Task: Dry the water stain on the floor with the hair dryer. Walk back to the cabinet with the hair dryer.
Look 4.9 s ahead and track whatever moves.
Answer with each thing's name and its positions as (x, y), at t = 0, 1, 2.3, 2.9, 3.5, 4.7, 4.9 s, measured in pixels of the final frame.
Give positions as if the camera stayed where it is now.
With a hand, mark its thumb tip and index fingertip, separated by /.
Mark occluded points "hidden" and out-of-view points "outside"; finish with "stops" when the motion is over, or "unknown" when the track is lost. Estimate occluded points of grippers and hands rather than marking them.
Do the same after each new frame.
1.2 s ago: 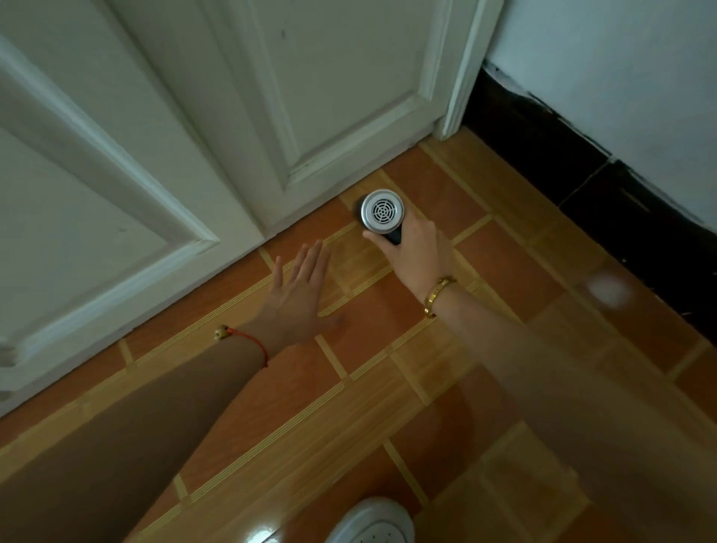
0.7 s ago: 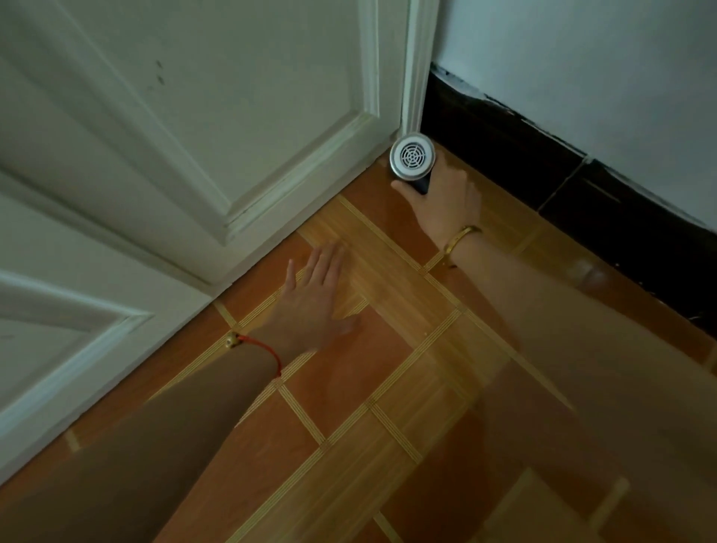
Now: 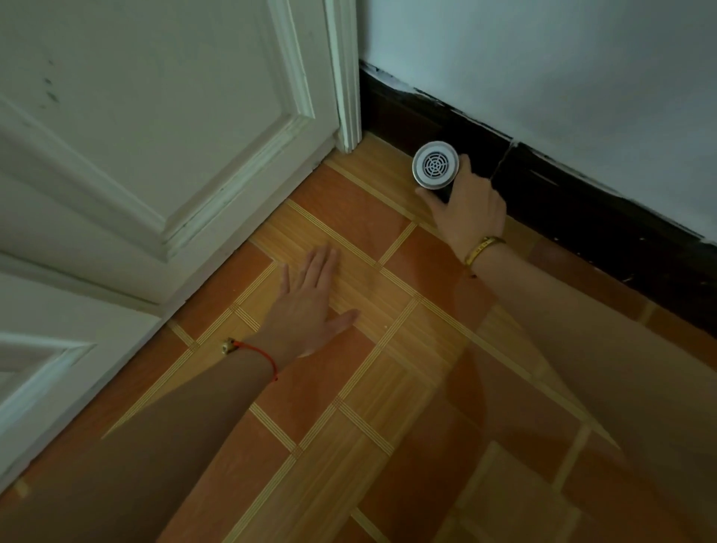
black handheld hair dryer: (436, 168) (522, 335) (637, 400) hidden hidden hidden hidden
left hand: (361, 309)/(333, 244) (452, 293)/(448, 303) (561, 334)/(539, 330) unknown
right hand: (418, 185)/(463, 150) (528, 332)/(500, 365) (675, 411)/(595, 430) unknown

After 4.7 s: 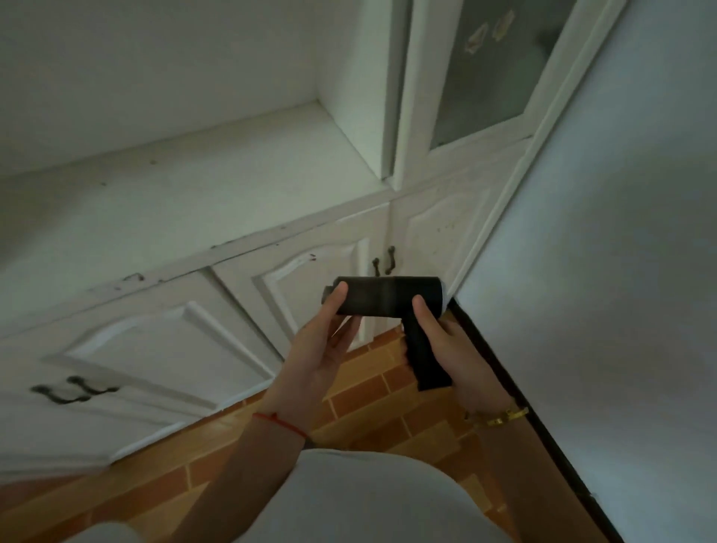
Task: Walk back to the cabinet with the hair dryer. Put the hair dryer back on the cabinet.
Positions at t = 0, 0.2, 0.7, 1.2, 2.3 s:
black handheld hair dryer: (400, 305) (295, 294) (67, 284) outside outside
left hand: (348, 290)/(350, 290) (238, 283)/(251, 286) outside/(18, 285) outside outside
right hand: (410, 299)/(396, 334) (301, 285)/(295, 321) (59, 273)/(83, 315) outside/(18, 276) (1, 181)/(34, 187)

